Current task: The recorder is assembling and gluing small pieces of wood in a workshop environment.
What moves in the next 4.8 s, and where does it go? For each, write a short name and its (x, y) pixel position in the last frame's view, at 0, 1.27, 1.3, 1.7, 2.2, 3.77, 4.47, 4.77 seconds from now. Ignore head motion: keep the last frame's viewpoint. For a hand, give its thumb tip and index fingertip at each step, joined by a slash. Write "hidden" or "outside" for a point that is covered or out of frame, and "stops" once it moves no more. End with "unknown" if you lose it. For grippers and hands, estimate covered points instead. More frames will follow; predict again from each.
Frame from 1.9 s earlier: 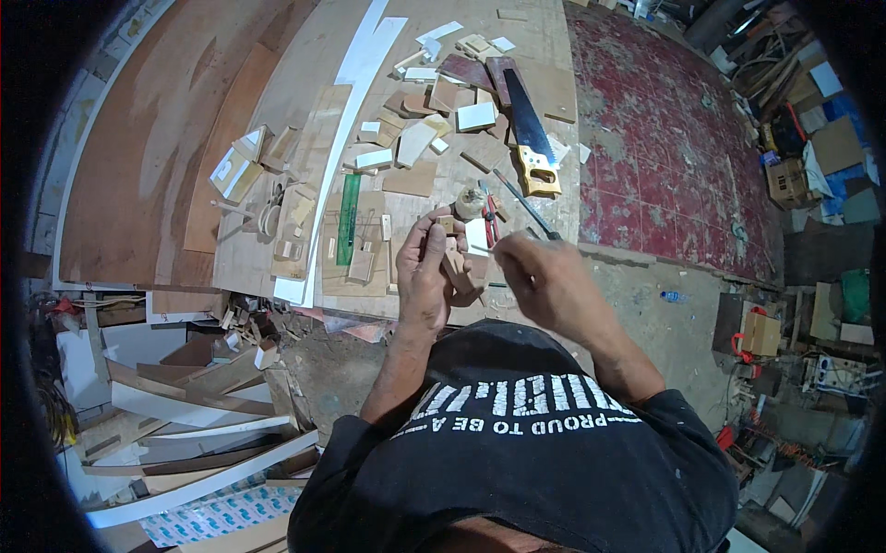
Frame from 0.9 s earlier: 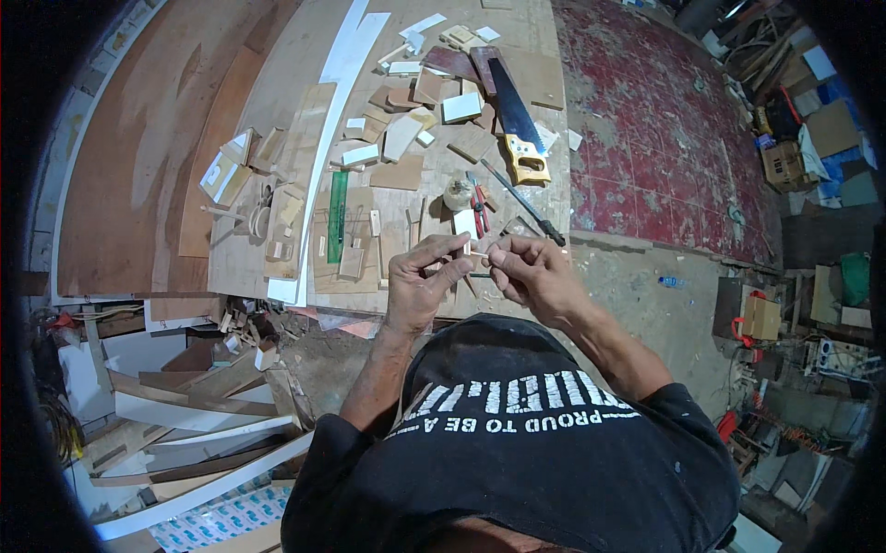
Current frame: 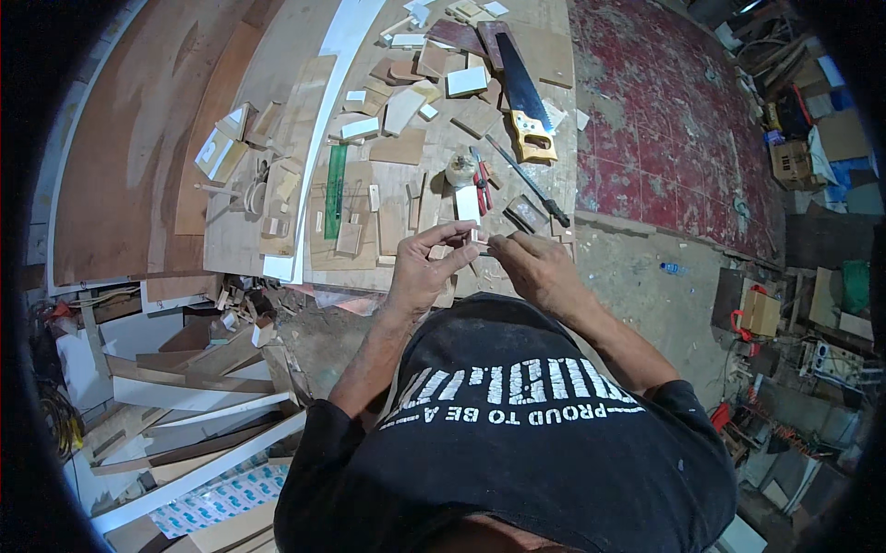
T-shaped wooden piece: hidden (309, 324) (311, 324) (403, 312) (461, 305) (351, 282) (367, 271) (382, 276)
small wooden block assembly: (472, 238) (293, 301) (296, 302) (404, 266) (472, 251) (334, 265) (374, 217) (388, 223)
thin wooden dowel: (482, 245) (469, 285) (467, 286) (448, 274) (505, 247) hidden hidden hidden
left hand: (476, 249)/(476, 226) (314, 286)/(316, 273) (316, 287)/(320, 274) (399, 267)/(410, 252) (467, 258)/(473, 238) (351, 258)/(344, 244) (370, 229)/(376, 221) (384, 230)/(387, 230)
right hand: (500, 259)/(492, 240) (479, 301)/(478, 309) (474, 297)/(470, 301) (453, 288)/(444, 287) (511, 266)/(497, 240) unknown

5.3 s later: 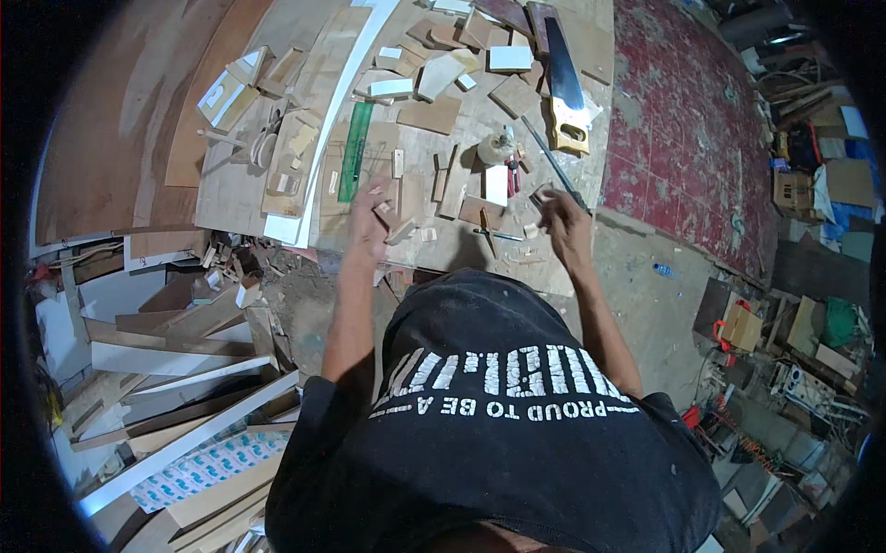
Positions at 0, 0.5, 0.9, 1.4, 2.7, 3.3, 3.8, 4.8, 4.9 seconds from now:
T-shaped wooden piece: (392, 223) (409, 221) (425, 189) (404, 228) (468, 238) hidden hidden hidden hidden
small wooden block assembly: (377, 194) hidden hidden hidden (490, 201) (492, 215) (487, 216) (473, 219) (475, 219)
left hand: (388, 190)/(387, 184) (416, 200)/(402, 189) (428, 170)/(416, 165) (396, 197)/(397, 196) (483, 206)/(490, 190) (493, 225)/(498, 205) (486, 224)/(489, 203) (480, 222)/(476, 209) (482, 222)/(478, 212)
right hand: (550, 212)/(542, 193) (540, 247)/(539, 248) (558, 230)/(554, 219) (528, 185)/(533, 176) (517, 218)/(515, 208) (510, 224)/(503, 231) (500, 223)/(493, 232) (492, 237)/(478, 218) (495, 235)/(481, 220)

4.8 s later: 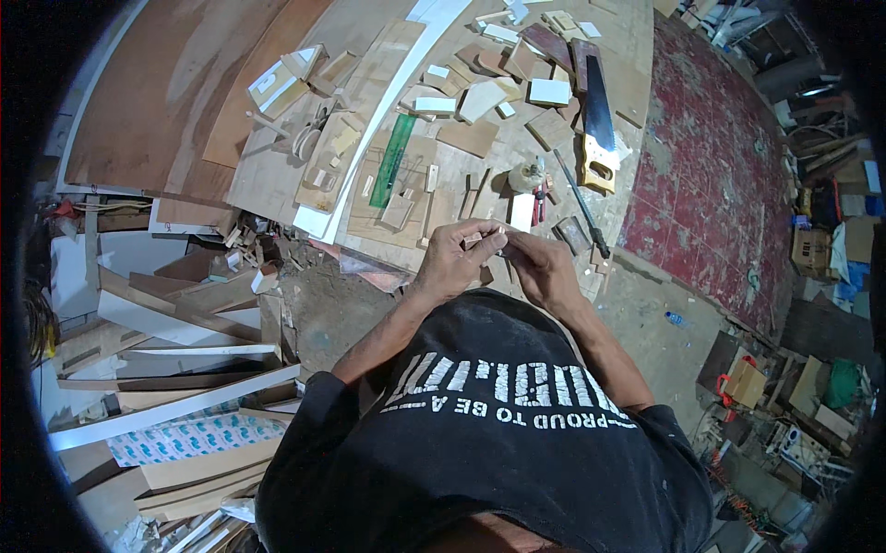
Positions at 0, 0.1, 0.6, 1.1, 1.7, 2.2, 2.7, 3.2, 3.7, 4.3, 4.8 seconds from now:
T-shaped wooden piece: hidden hidden (435, 237) (468, 272) (401, 255) (390, 258) (416, 244) (415, 254) (422, 281) (378, 261) (384, 245)
small wooden block assembly: (497, 236) (499, 237) (448, 195) (496, 230) (389, 234) (373, 241) (410, 220) (413, 228) (422, 256) (368, 237) (370, 223)
thin wooden dowel: hidden hidden (523, 225) (504, 225) (491, 225) (464, 221) (430, 217) (429, 224) hidden hidden hidden
left hand: (503, 241)/(500, 228) (504, 241)/(502, 231) (438, 191)/(451, 185) (489, 234)/(495, 222) (403, 241)/(392, 213) (387, 238)/(380, 223) (418, 230)/(414, 204) (423, 241)/(419, 212) (427, 270)/(425, 249) (380, 240)/(377, 226) (381, 226)/(374, 209)
right hand: (512, 256)/(502, 236) (515, 254)/(504, 238) (529, 239)/(522, 225) (515, 239)/(508, 222) (496, 232)/(499, 227) (499, 212)/(494, 198) (443, 225)/(444, 221) (442, 231)/(439, 225) (434, 261)/(437, 258) (437, 184)/(448, 180) (434, 178)/(433, 180)

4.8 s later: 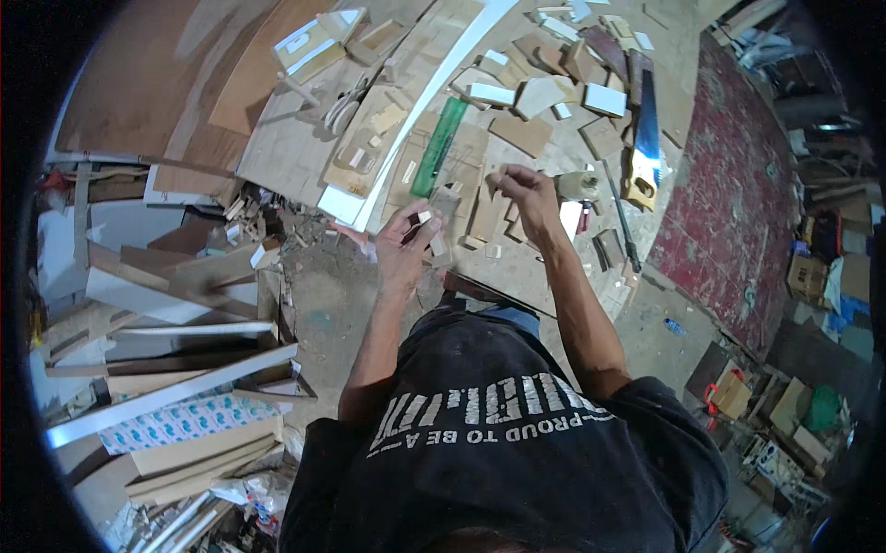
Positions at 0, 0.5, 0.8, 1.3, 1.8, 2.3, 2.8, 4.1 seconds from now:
T-shaped wooden piece: (438, 245) (549, 243) (575, 261) (601, 277) (594, 290) (589, 301) (516, 221) hidden
small wooden block assembly: (422, 218) (551, 207) (573, 224) (608, 247) (618, 270) (597, 272) (610, 251) (603, 246)
small pale plywood piece: (494, 180) (576, 217) (598, 233) (636, 258) (637, 281) (613, 278) (620, 253) (617, 250)
left hand: (437, 224)/(427, 202) (558, 227)/(556, 191) (581, 237)/(578, 202) (613, 266)/(613, 227) (618, 290)/(624, 261) (602, 284)/(603, 261) (509, 218)/(504, 202) (591, 252)/(598, 237)
right hand: (496, 177)/(492, 178) (583, 225)/(574, 212) (611, 243)/(611, 227) (638, 271)/(642, 257) (636, 290)/(632, 277) (603, 291)/(606, 264) (609, 260)/(610, 234) (617, 260)/(618, 241)

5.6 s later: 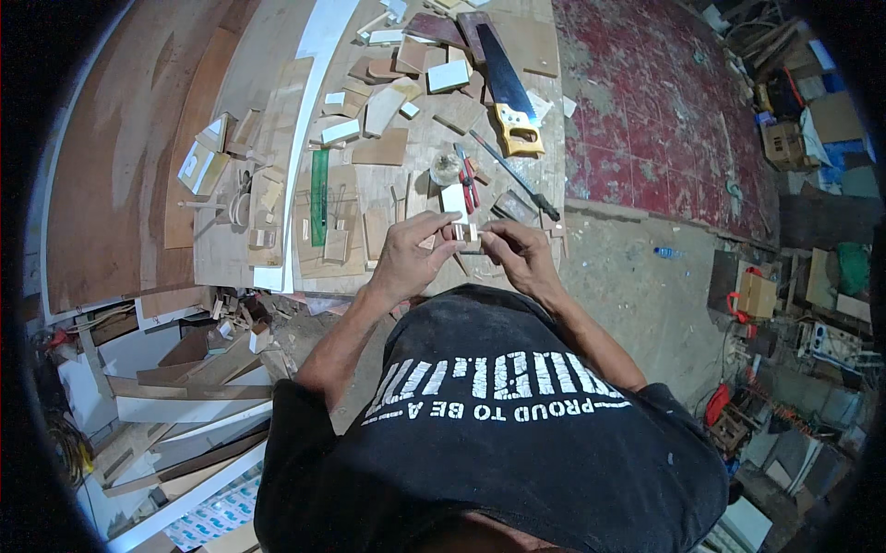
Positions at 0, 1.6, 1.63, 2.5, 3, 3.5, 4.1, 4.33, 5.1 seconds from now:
small wooden block assembly: (461, 232) (468, 263) (468, 263) (450, 243) (414, 263) (412, 246) (438, 220) (405, 211) (362, 213)
small pale plywood piece: (473, 232) (480, 264) (480, 265) (457, 243) (427, 268) (423, 253) (447, 220) (417, 214) (367, 212)
left hand: (458, 249)/(464, 224) (467, 277)/(479, 252) (467, 277)/(478, 252) (455, 254)/(458, 234) (421, 267)/(424, 266) (417, 249)/(418, 250) (437, 212)/(440, 217) (408, 207)/(411, 206) (368, 210)/(368, 208)
right hand: (487, 243)/(480, 236) (490, 280)/(482, 274) (490, 277)/(482, 274) (460, 263)/(462, 245) (587, 234)/(584, 198) unknown

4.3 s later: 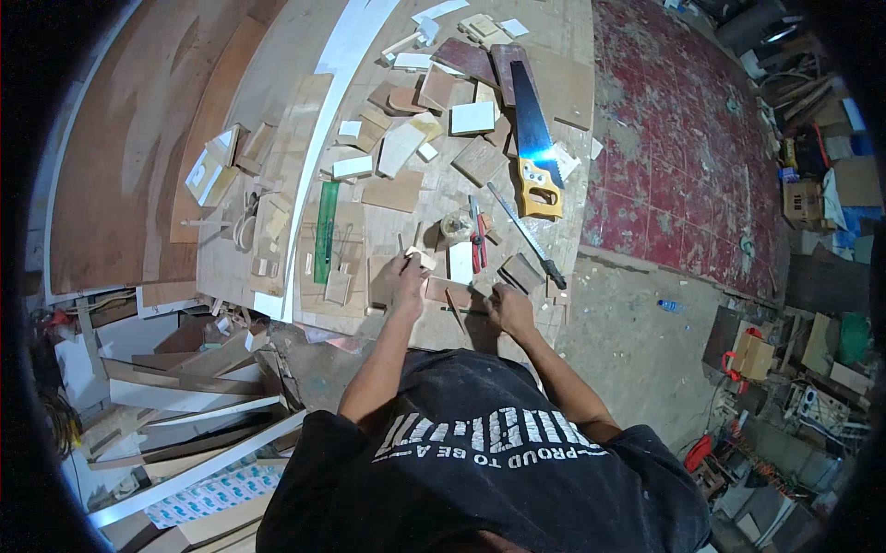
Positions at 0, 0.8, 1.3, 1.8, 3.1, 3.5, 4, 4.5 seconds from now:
maroon sanding block: (465, 59) (465, 59) (461, 51) (455, 13) (469, 243) (522, 294) (544, 311) (517, 331)
small wooden block assembly: (414, 256) (369, 258) (357, 259) (369, 189) (435, 203) (439, 211) (449, 210) (449, 225)
small pale plywood piece: (425, 260) (375, 257) (363, 259) hidden hidden hidden hidden hidden
left hand: (417, 253)/(420, 251) (375, 257)/(375, 253) (362, 259)/(363, 255) (370, 194)/(372, 186) (439, 200)/(442, 186) (451, 211)/(460, 191) (455, 219)/(472, 193) (460, 225)/(474, 200)
right hand: (483, 304)/(489, 290) (439, 210)/(433, 201) (489, 84)/(483, 58) (451, 49)/(465, 16) (499, 286)/(528, 215) (514, 304)/(559, 246) (522, 313)/(572, 260) (519, 322)/(561, 273)

